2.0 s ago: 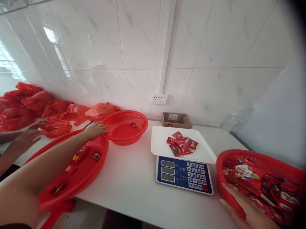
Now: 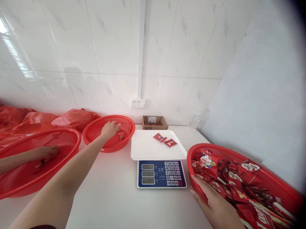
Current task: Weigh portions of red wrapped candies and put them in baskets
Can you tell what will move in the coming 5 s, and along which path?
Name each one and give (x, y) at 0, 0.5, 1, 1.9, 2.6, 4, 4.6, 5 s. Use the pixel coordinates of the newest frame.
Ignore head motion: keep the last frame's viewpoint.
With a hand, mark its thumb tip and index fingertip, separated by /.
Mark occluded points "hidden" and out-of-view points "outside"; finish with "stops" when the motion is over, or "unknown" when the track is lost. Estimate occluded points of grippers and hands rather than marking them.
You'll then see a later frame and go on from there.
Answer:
second handful of red candies: (165, 140) (169, 142) (164, 135) hidden (122, 139) stops
handful of small red and orange candies: hidden hidden hidden hidden (218, 187) (149, 145) stops
small red wrapped candy: hidden hidden hidden hidden hidden (160, 133) (167, 136) (211, 152)
left hand: (122, 124)/(119, 124) (171, 141)/(166, 134) (163, 142)/(167, 141) (130, 154)/(130, 147) (131, 162)/(132, 159) (130, 163)/(133, 161) (131, 165)/(135, 163) (132, 165)/(135, 163)
right hand: (194, 190)/(191, 179) (194, 188)/(192, 178) (195, 189)/(192, 178) (213, 183)/(215, 164) (215, 192)/(217, 169) (156, 134)/(157, 132) (162, 138)/(161, 134) (204, 152)/(201, 149)

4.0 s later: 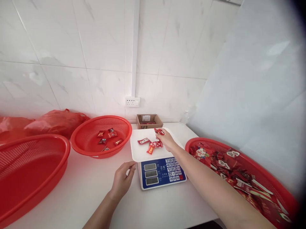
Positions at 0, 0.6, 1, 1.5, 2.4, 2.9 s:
small red wrapped candy: (159, 132) (167, 134) (209, 146) hidden hidden hidden
large red packet with yellow lettering: hidden hidden hidden hidden (220, 152) (160, 152)
left hand: (134, 166)/(136, 164) (136, 169)/(139, 166) (137, 169)/(139, 166) (140, 169)/(139, 165) (138, 168)/(139, 165) (136, 168)/(138, 165)
right hand: (156, 133)/(156, 130) (163, 137)/(161, 133) (203, 146)/(199, 144) (242, 196)/(229, 175) (210, 152)/(210, 141) (156, 153)/(157, 147)

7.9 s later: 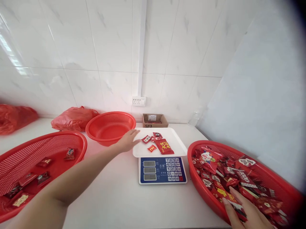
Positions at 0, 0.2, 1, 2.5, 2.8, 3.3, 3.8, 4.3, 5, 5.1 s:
handful of small red and orange candies: (151, 141) (150, 142) (127, 129) (114, 129) stops
left hand: (141, 139)/(139, 131) (157, 148)/(153, 134) (139, 132)/(138, 127) (125, 138)/(125, 136) (129, 147)/(129, 142) (127, 151)/(128, 149) (128, 152)/(128, 150) (131, 155)/(131, 152) stops

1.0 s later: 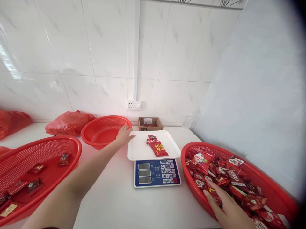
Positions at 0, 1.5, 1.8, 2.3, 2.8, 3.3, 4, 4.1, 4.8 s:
handful of small red and orange candies: (123, 133) (109, 133) stops
left hand: (135, 135)/(133, 131) (121, 141)/(120, 140) (124, 150)/(124, 145) (122, 154)/(123, 152) (122, 155)/(123, 153) (125, 158)/(126, 155) stops
right hand: (207, 192)/(205, 181) (207, 192)/(205, 184) (211, 197)/(203, 174) (222, 164)/(226, 155) (222, 164)/(220, 160) (206, 175)/(202, 175) (212, 194)/(201, 181) (214, 191)/(206, 186) (219, 168)/(223, 173)

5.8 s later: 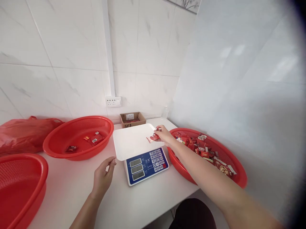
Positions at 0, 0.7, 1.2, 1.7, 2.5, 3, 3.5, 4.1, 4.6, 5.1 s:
few small red wrapped candies: (154, 136) (138, 141) stops
red and white candy packet: hidden hidden hidden hidden (202, 159) (200, 153) (181, 142) (156, 135) hidden hidden

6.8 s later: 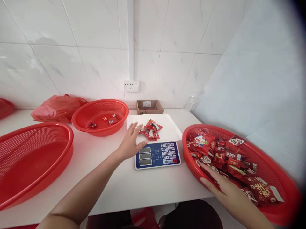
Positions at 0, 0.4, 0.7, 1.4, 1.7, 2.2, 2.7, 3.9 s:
red packet with orange corner: (154, 126) (154, 126) (161, 126) (160, 124) stops
left hand: (147, 141)/(143, 126) (163, 142)/(160, 128) (167, 134)/(162, 124) (165, 138)/(162, 128) (175, 138)/(171, 129) (198, 161)/(202, 162) (198, 144)/(199, 141) (154, 124)/(154, 121)
right hand: (202, 178)/(199, 163) (207, 181)/(202, 166) (208, 182)/(202, 167) (207, 181)/(203, 167) (207, 181)/(202, 169) (210, 181)/(205, 172) (209, 181)/(205, 173) (206, 181)/(204, 173)

